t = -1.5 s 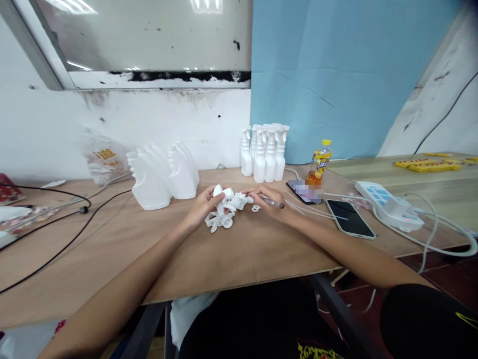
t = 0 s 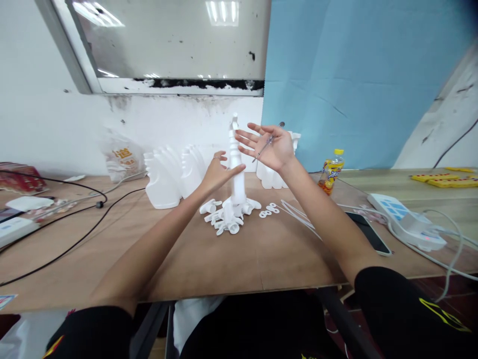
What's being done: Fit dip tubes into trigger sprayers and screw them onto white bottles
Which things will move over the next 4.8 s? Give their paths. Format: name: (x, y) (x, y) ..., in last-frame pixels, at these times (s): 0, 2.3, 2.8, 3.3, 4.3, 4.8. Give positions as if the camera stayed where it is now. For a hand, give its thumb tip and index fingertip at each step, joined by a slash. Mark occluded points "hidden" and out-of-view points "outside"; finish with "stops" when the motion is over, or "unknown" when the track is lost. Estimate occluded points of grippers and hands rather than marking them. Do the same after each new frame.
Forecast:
thin metal pick tool: (264, 149) (319, 168) (316, 188) (308, 202) (274, 208) (284, 208)
white plastic bottle: (238, 179) hidden hidden (193, 186) stops
white trigger sprayer: (235, 124) (313, 141) (299, 170) (283, 181) (233, 198) (231, 198)
thin translucent dip tube: hidden (290, 184) (315, 218) (318, 226) hidden hidden
right hand: (260, 125)/(251, 129) (313, 147)/(310, 149) (300, 171)/(309, 175) (287, 180)/(294, 186) (271, 188)/(261, 210) (267, 205)/(255, 202)

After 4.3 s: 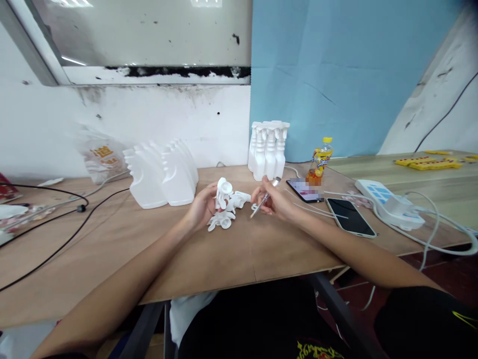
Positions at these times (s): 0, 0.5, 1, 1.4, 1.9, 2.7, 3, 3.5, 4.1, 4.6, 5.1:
thin metal pick tool: (264, 199) (274, 198) (270, 203) (260, 218) (269, 212) (262, 212) (267, 206) (274, 189) (281, 176) (276, 149) (279, 143)
left hand: (222, 188)/(226, 186) (221, 184)/(218, 191) (228, 189)/(222, 190) (224, 187)/(219, 188) (227, 191)/(224, 196) (225, 190)/(227, 195) (227, 193)/(223, 182) (221, 193)/(218, 188) (217, 191)/(212, 203) (216, 189)/(221, 189) (218, 174)/(217, 169)
right hand: (260, 179)/(251, 202) (256, 197)/(245, 195) (253, 200)/(242, 205) (249, 213)/(238, 213) (253, 210)/(249, 219) (249, 210)/(238, 210) (253, 201)/(244, 205) (267, 192)/(264, 200) (270, 177)/(267, 180) (278, 136)/(274, 134) (279, 126)/(269, 124)

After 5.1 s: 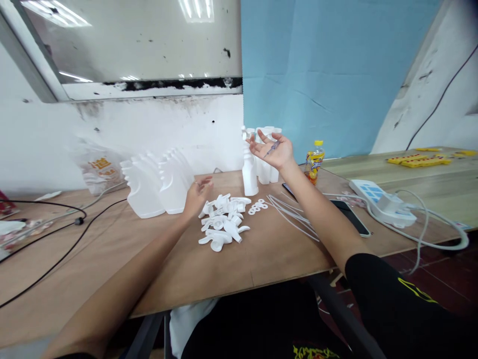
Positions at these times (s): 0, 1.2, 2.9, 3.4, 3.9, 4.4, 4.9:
thin metal pick tool: (272, 149) (245, 140) hidden (294, 194) (289, 193) (266, 188) (258, 210)
white plastic bottle: (250, 175) (214, 192) hidden (136, 204) stops
white trigger sprayer: (247, 136) (227, 128) (282, 159) (279, 166) (271, 176) (245, 183) (219, 206)
thin translucent dip tube: hidden hidden (309, 209) (305, 217) (303, 217) hidden hidden
left hand: (214, 180)/(213, 176) (226, 169)/(223, 159) unknown
right hand: (270, 133)/(261, 131) (229, 142)/(230, 145) (283, 163)/(283, 167) (277, 170)/(282, 176) (275, 177)/(278, 179) (252, 177)/(255, 190) (262, 176)/(248, 203)

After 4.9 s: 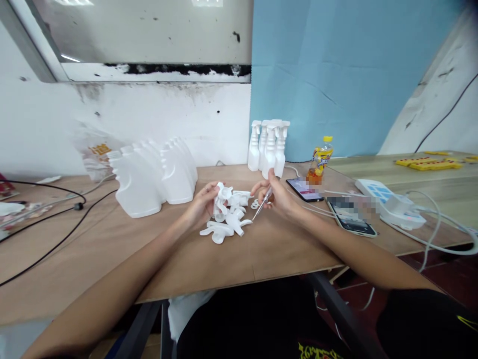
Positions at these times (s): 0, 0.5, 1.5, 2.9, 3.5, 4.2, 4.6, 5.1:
thin metal pick tool: (262, 203) (263, 201) (265, 211) (274, 190) (262, 197) (263, 199) (276, 184) (269, 159)
left hand: (222, 189)/(224, 185) (222, 188)/(222, 188) (224, 188)/(223, 194) (224, 195)/(218, 177) (219, 194)/(219, 184) (222, 197)/(221, 187) (222, 199)/(226, 196) (226, 200)/(230, 197)
right hand: (268, 169)/(251, 196) (249, 202)/(242, 199) (247, 210)/(238, 216) (260, 187)/(256, 190) (245, 200)/(243, 198) (249, 197)/(240, 197) (264, 182)/(256, 183) (260, 159)/(257, 162)

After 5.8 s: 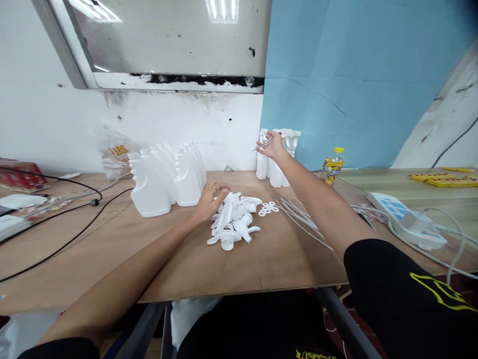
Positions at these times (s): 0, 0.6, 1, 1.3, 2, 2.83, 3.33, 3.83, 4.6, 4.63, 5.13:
thin metal pick tool: (263, 145) (282, 139) (269, 146) (270, 138) (267, 142) (282, 139) (308, 139) (301, 147) (332, 177) (334, 178) (357, 201)
white plastic bottle: (261, 166) (246, 177) (235, 185) (234, 185) (238, 183) (205, 188) (187, 184) (183, 187) (187, 188) stops
white trigger sprayer: (225, 211) (225, 211) (225, 211) (225, 211) (225, 211) (225, 211) (225, 211) (225, 211) (215, 224) stops
white trigger sprayer: (264, 136) (237, 102) (256, 115) (256, 119) (262, 120) (307, 95) (309, 103) (292, 117) (288, 175) (288, 175) (345, 184)
thin translucent dip tube: hidden hidden hidden hidden hidden (250, 124) (297, 170) (307, 174) (330, 203) (331, 204) (348, 226)
left hand: (227, 189)/(230, 189) (245, 152)/(236, 135) (254, 155)/(253, 152) (252, 155)/(247, 155) (250, 155)/(250, 154) (217, 162)/(219, 151) (185, 168)/(181, 152) (176, 169)/(170, 151) (214, 240)/(216, 221) (214, 241)/(217, 217) (226, 208)/(222, 210)
right hand: (267, 130)/(265, 134) (273, 108)/(260, 125) (251, 123)/(257, 139) (251, 127)/(256, 138) (250, 131)/(254, 139) (293, 97)/(280, 98) (293, 113)/(296, 117) (285, 127)/(288, 132) (284, 177)/(287, 180) (284, 176)/(286, 179) (350, 178)/(337, 182)

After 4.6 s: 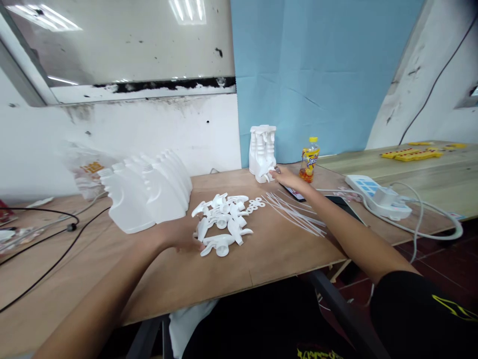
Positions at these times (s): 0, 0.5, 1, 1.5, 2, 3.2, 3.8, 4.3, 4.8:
thin metal pick tool: (308, 168) (331, 186) (346, 192) (242, 207) (255, 194) (253, 212) (251, 211) (247, 216) (258, 193)
white trigger sprayer: (265, 172) (316, 173) (338, 181) (221, 199) (202, 198) (215, 215) (210, 211) (211, 205) (210, 199)
thin translucent dip tube: (309, 193) (326, 211) hidden hidden hidden hidden hidden hidden hidden
left hand: (202, 247)/(204, 223) (210, 212)/(208, 214) (215, 206)/(214, 207) (218, 197)/(218, 196) (200, 193)/(206, 197) (219, 202)/(213, 212) (213, 198)/(210, 212) (211, 197)/(216, 202) (215, 202)/(211, 193)
right hand: (264, 172)/(267, 175) (322, 166)/(312, 171) (331, 167)/(320, 182) (236, 183)/(234, 202) (241, 195)/(233, 195) (239, 218)/(240, 228) (237, 214)/(234, 224) (234, 215)/(226, 217) (247, 192)/(242, 198)

